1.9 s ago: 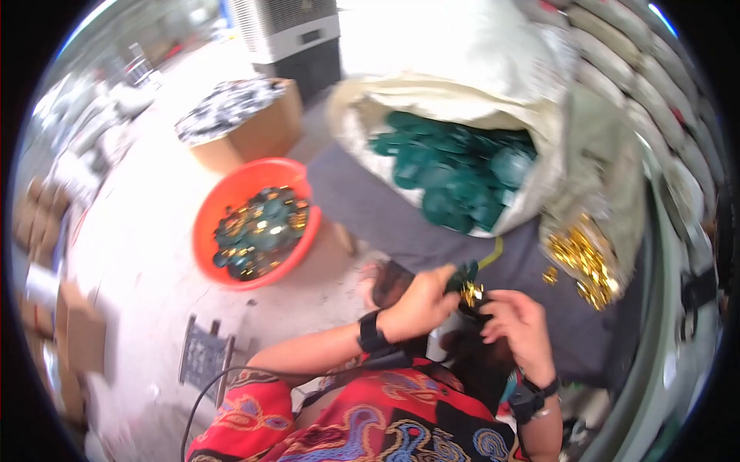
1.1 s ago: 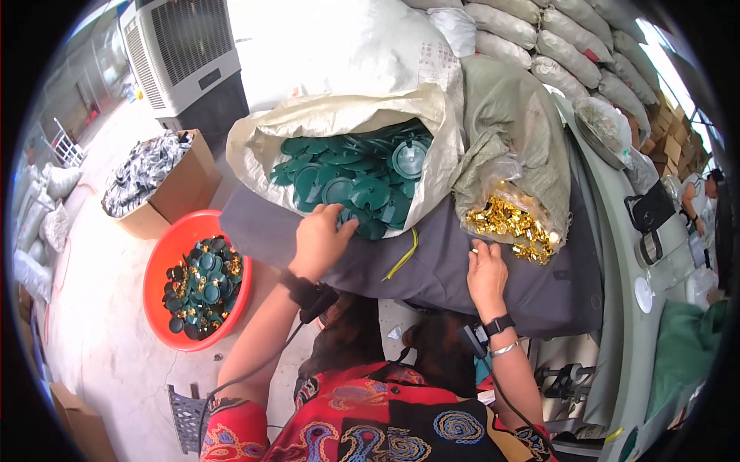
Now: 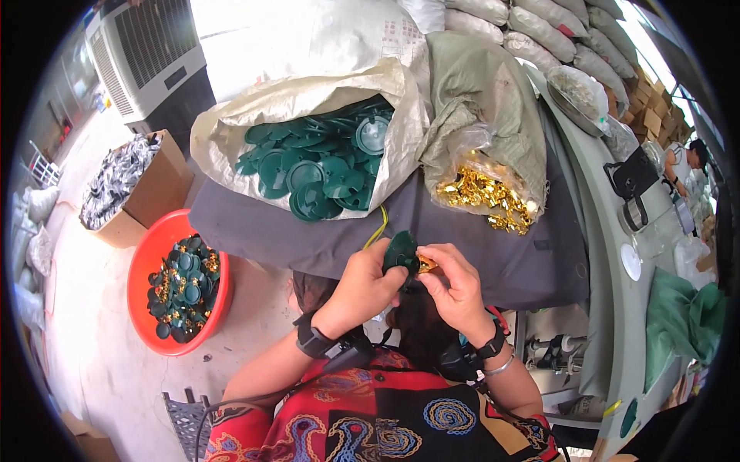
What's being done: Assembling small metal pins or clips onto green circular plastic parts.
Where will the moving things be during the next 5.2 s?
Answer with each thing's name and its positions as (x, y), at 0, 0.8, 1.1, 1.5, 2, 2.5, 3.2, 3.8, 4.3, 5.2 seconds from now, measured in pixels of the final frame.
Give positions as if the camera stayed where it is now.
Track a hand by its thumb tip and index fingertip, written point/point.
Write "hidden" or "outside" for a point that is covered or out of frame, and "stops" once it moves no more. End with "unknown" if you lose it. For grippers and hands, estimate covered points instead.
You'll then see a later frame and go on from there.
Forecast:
green plastic lid: (400, 254) (339, 246) (162, 253) hidden hidden hidden hidden hidden hidden hidden
small gold knob: (425, 264) (355, 258) (153, 248) hidden hidden hidden hidden hidden hidden hidden
green plastic lid: hidden hidden hidden hidden (370, 181) (348, 191) (360, 195) (411, 259) (417, 271) (193, 245)
small gold knob: hidden hidden hidden (495, 222) (509, 224) (454, 246) (448, 243) (435, 268) (428, 277) hidden
left hand: (405, 270)/(411, 255) (330, 271)/(331, 256) (161, 249)/(167, 249) (298, 207)/(292, 192) (369, 198)/(362, 177) (341, 195)/(337, 182) (353, 206)/(345, 188) (415, 274)/(416, 266) (416, 287)/(411, 280) (190, 240)/(185, 236)
right hand: (422, 274)/(423, 251) (400, 258)/(402, 254) (489, 229)/(497, 211) (495, 230)/(502, 216) (506, 232)/(512, 232) (460, 251)/(456, 235) (446, 250)/(447, 237) (432, 280)/(433, 255) (430, 287)/(431, 264) (489, 229)/(494, 211)

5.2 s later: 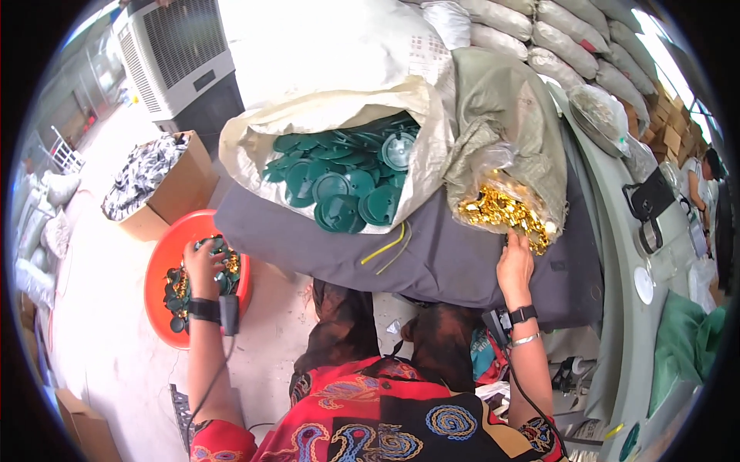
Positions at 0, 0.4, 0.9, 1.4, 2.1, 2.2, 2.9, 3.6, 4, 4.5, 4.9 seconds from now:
green plastic lid: hidden (374, 198) (384, 195) (395, 222) (434, 281) (436, 279) (216, 239) hidden hidden hidden hidden
small gold knob: hidden (508, 239) (505, 238) (477, 257) (446, 288) (449, 293) (209, 239) hidden hidden hidden hidden
green plastic lid: hidden hidden hidden hidden hidden hidden (382, 203) (393, 190) (393, 221) (432, 274) (428, 278)
small gold knob: hidden hidden hidden hidden hidden hidden hidden (521, 240) (487, 251) (452, 286) (442, 288)
left hand: (210, 241)/(206, 237) (375, 212)/(371, 192) (383, 216)/(382, 187) (391, 231)/(387, 223) (432, 304)/(428, 294) (433, 308)/(432, 298) (203, 230)/(205, 227) (383, 214)/(381, 208) (385, 224)/(379, 229) (430, 287)/(428, 286) (427, 297)/(422, 293)
right hand: (506, 246)/(511, 229) (504, 247)/(512, 236) (502, 242)/(511, 237) (476, 265)/(475, 247) (444, 297)/(445, 280) (440, 299)/(441, 287) (522, 248)/(535, 239) (521, 247)/(527, 235) (483, 258)/(488, 243) (447, 295)/(450, 273) (443, 297)/(444, 274)

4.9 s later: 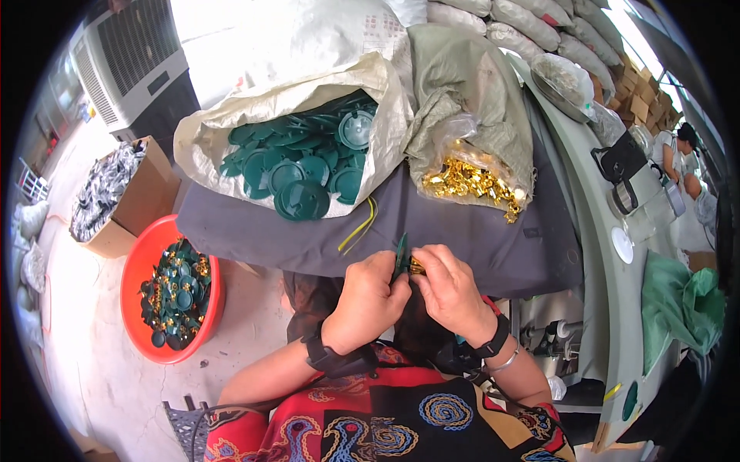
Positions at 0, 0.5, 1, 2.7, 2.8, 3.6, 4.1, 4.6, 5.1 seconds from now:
green plastic lid: (401, 258) (353, 246) (188, 242) hidden hidden hidden hidden hidden hidden
small gold knob: (416, 266) (373, 258) hidden hidden hidden hidden hidden hidden hidden
green plastic lid: hidden hidden (357, 186) (385, 266) (376, 267) hidden hidden hidden hidden
small gold knob: hidden hidden (515, 210) (391, 285) (383, 281) hidden hidden hidden hidden
green plastic lid: (302, 201) (302, 201) (302, 201) (302, 201) (302, 201) (302, 201) (297, 195) (367, 240) (395, 257)
small gold knob: hidden hidden hidden hidden hidden (487, 197) (491, 200) (442, 232) (415, 266)
left hand: (402, 277)/(396, 273) (344, 263)/(346, 255) (175, 237)/(176, 235) (376, 294)/(382, 276) (370, 292)/(375, 277) (263, 214)/(255, 200) (317, 206)/(297, 195) (374, 251)/(380, 239) (402, 276)/(397, 268)
right hand: (418, 275)/(417, 251) (395, 253)/(392, 254) (502, 220)/(515, 211) (394, 275)/(388, 281) (389, 275)/(383, 282) (480, 202)/(490, 188) (488, 203)/(496, 189) (445, 240)/(444, 225) (416, 275)/(413, 250)

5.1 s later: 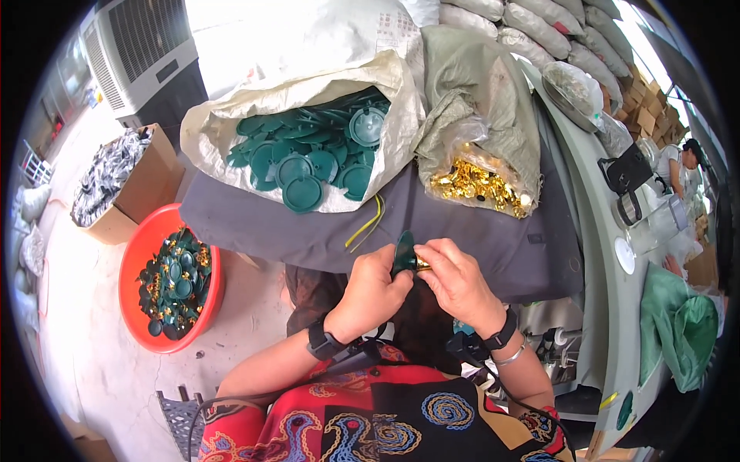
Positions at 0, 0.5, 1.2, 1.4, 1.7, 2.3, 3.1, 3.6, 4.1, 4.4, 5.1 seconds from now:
green plastic lid: (404, 255) (410, 259) (396, 260) (389, 254) (211, 226) hidden hidden hidden hidden hidden hidden
small gold knob: (422, 264) (422, 270) (411, 265) (398, 265) (212, 219) hidden hidden hidden hidden hidden hidden
green plastic lid: (302, 194) (302, 194) (302, 194) (302, 194) (302, 194) (296, 196) (385, 253) (385, 260) (391, 265) (385, 269) hidden
small gold knob: hidden hidden hidden hidden hidden (492, 205) (413, 258) (409, 268) (401, 273) hidden hidden
left hand: (407, 275)/(403, 266) (399, 291)/(403, 277) (394, 283)/(391, 271) (378, 283)/(386, 262) (209, 235)/(212, 228) (305, 214)/(292, 189) (388, 273)/(395, 259) (390, 275)/(391, 275) (388, 283)/(392, 271) (370, 296)/(378, 273) (163, 238)/(167, 234)
right hand: (422, 274)/(420, 248) (414, 279)/(409, 275) (406, 279)/(414, 255) (395, 268)/(389, 268) (461, 219)/(472, 209) (491, 210)/(497, 201) (411, 268)/(407, 246) (409, 280)/(406, 254) (407, 283)/(402, 257) (383, 279)/(379, 287) (512, 211)/(521, 199)

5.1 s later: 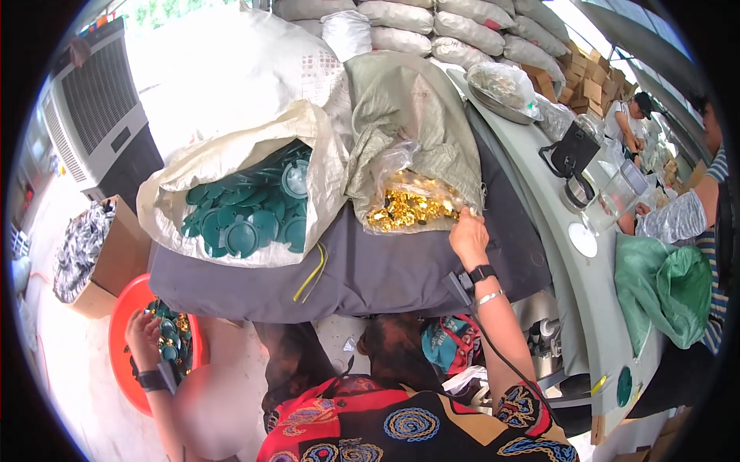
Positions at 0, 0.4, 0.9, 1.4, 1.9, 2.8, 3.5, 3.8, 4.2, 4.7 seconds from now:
small gold knob: hidden (418, 226) (407, 214) (403, 210) (402, 213) (400, 242) (377, 259) hidden hidden hidden
left hand: (137, 313)/(140, 309) (215, 288)/(215, 275) (248, 283)/(250, 279) (252, 275)/(256, 271) (253, 276)/(255, 272) (253, 275)/(256, 272) (252, 276)/(254, 272) (255, 255)/(253, 243) (267, 255)/(258, 232) (267, 252)/(258, 220)
right hand: (456, 223)/(463, 209) (417, 239)/(420, 223) (400, 237)/(405, 227) (398, 236)/(402, 223) (399, 232)/(407, 227) (398, 242)/(406, 241) (375, 264)/(378, 253) (373, 265)/(375, 256) (370, 273)/(370, 260) (368, 277)/(366, 264)

